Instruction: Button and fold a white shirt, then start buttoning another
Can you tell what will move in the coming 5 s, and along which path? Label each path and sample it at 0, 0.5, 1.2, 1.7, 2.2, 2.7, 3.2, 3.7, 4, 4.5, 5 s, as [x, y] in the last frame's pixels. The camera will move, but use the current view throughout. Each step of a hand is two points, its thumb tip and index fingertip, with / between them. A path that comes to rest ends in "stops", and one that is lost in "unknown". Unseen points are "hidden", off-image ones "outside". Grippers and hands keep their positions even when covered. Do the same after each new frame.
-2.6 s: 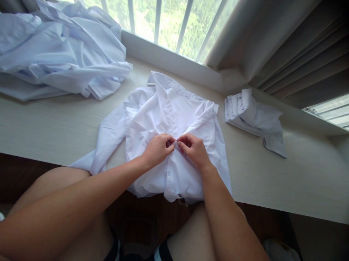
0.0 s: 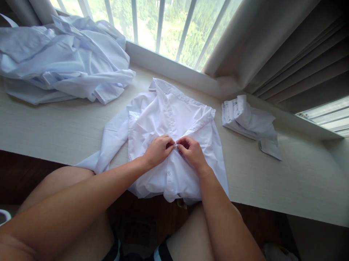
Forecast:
left hand: [173, 146]/[175, 148] [172, 146]/[175, 149] [173, 146]/[175, 147] [175, 144]/[175, 146] [174, 143]/[175, 145] [174, 143]/[175, 145] [173, 143]/[174, 145] [174, 143]/[175, 146] [174, 144]/[175, 147] [178, 147]/[174, 148] [169, 145]/[168, 144]
right hand: [178, 145]/[177, 145] [178, 146]/[177, 145] [177, 145]/[178, 147] [176, 145]/[178, 149] [176, 145]/[178, 149] [176, 144]/[178, 148] [176, 144]/[178, 148] [177, 145]/[179, 148] [177, 145]/[179, 149] [177, 145]/[176, 148] [180, 150]/[183, 149]

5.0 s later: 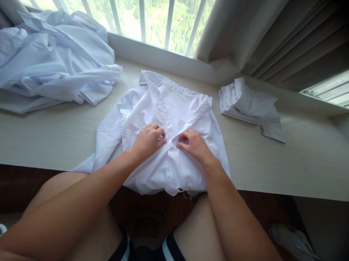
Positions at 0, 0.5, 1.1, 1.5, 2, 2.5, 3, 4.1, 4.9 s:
white button-up shirt: [170, 136] [171, 141] [167, 144] [168, 144] [171, 144] stops
left hand: [165, 140]/[164, 139] [161, 139]/[160, 142] [163, 128]/[167, 125] [162, 127]/[161, 127] [170, 125]/[166, 125] [174, 133]/[168, 129] [173, 131]/[167, 130] [174, 133]/[171, 132] [177, 135]/[172, 137]
right hand: [177, 144]/[180, 142] [181, 146]/[183, 148] [186, 133]/[182, 124] [193, 126]/[188, 124] [181, 129]/[176, 129] [178, 130]/[175, 131] [174, 131]/[173, 132] [175, 131]/[172, 132] [173, 135]/[173, 135]

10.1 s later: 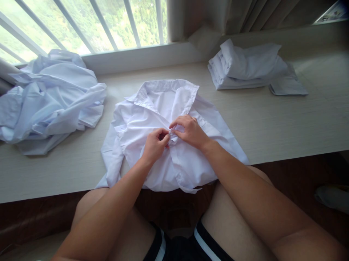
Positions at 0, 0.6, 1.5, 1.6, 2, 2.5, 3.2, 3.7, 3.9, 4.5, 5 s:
white button-up shirt: [169, 137] [169, 137] [169, 137] [169, 138] [169, 138] [168, 140] [168, 140] [167, 144] [164, 149] [163, 146] [161, 147]
left hand: [171, 136]/[171, 137] [171, 134]/[170, 136] [168, 129]/[168, 134] [168, 129]/[167, 134] [169, 128]/[167, 133] [168, 128]/[164, 127] [166, 128]/[157, 129] [161, 151]/[162, 142] [160, 159]/[162, 152] [154, 126]/[151, 131] [148, 125]/[149, 129]
right hand: [174, 130]/[170, 129] [173, 128]/[171, 127] [169, 131]/[170, 130] [169, 131]/[171, 131] [169, 131]/[172, 129] [171, 131]/[171, 131] [172, 132]/[174, 133] [180, 125]/[175, 121] [176, 130]/[169, 128] [171, 127]/[170, 127] [171, 123]/[184, 120]

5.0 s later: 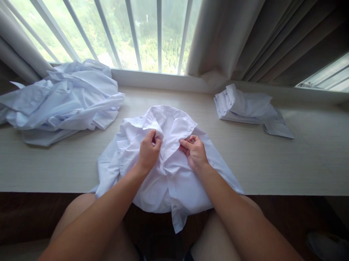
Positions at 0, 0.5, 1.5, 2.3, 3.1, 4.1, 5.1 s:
left hand: [159, 139]/[160, 142] [162, 135]/[166, 142] [168, 143]/[167, 142] [172, 145]/[173, 144] stops
right hand: [180, 141]/[191, 140] [175, 142]/[176, 144] [171, 148]/[174, 153] [174, 146]/[176, 150] [176, 148]/[174, 151] [172, 148]/[174, 148] [173, 147]/[174, 145]

